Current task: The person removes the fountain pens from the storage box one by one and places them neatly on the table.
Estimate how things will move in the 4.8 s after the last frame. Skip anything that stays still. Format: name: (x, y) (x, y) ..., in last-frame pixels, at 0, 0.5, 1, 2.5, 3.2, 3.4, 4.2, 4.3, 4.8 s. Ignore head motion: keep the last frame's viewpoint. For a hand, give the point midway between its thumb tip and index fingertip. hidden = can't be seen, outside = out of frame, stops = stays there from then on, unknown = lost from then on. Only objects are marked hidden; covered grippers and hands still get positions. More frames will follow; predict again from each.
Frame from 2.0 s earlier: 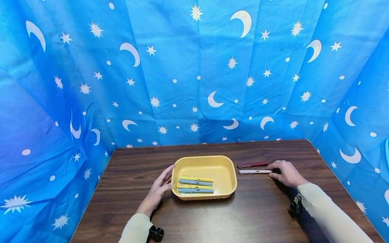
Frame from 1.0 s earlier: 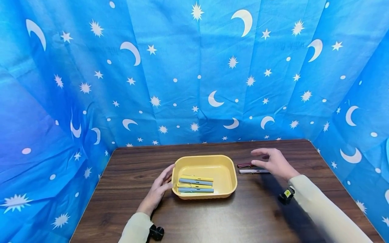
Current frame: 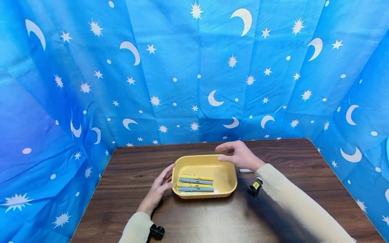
right hand: (208, 154) (193, 156) (187, 161) (193, 175) (193, 178) (194, 178) (195, 177) (195, 176) (198, 173)

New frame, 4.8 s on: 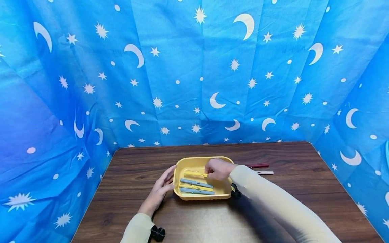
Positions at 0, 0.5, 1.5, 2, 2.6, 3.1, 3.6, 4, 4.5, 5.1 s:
yellow fountain pen: (201, 175) (203, 173) (210, 173) (212, 172) (219, 167) (229, 165) (241, 165) (251, 166) (260, 171) (263, 179)
right hand: (199, 175) (200, 173) (205, 172) (209, 172) (214, 166) (223, 165) (235, 165) (244, 166) (254, 171) (257, 177)

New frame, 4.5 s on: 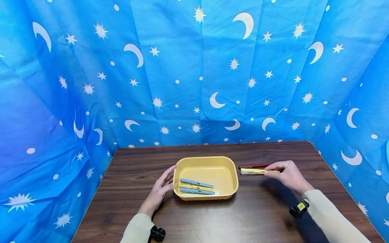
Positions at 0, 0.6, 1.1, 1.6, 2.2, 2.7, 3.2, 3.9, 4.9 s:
yellow fountain pen: (260, 171) (262, 178) (261, 181) (260, 182) (258, 182) (260, 180) stops
right hand: (254, 171) (257, 177) (256, 181) (255, 181) (254, 181) (255, 180) (255, 179) (255, 179) (254, 164)

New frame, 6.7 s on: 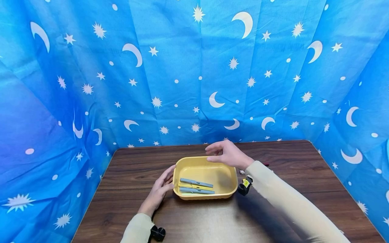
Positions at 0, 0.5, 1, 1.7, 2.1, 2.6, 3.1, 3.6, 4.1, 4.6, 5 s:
light blue fountain pen: (196, 183) (196, 183) (196, 183) (196, 183) (197, 182) (197, 183) (198, 183) (198, 179) (198, 176) (199, 174) (201, 172)
right hand: (198, 154) (191, 161) (189, 166) (190, 180) (190, 181) (191, 182) (194, 182) (193, 179) (194, 176) (193, 172) (196, 170)

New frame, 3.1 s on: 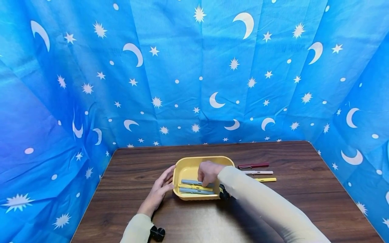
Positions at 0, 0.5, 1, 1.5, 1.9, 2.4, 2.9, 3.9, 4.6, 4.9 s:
light blue fountain pen: (198, 183) (198, 180) (198, 176) (199, 174) (201, 172) (207, 170) (215, 168) (241, 169) (260, 179) (263, 186)
right hand: (194, 182) (193, 179) (194, 176) (194, 172) (196, 170) (203, 169) (211, 168) (237, 169) (254, 178) (256, 184)

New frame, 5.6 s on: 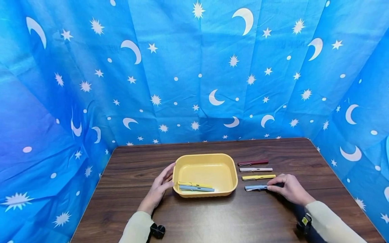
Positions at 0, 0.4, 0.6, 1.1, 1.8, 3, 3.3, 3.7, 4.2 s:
right hand: (257, 185) (256, 185) (256, 185) (256, 184) (256, 183) (238, 150) (217, 144) (199, 146) (188, 157)

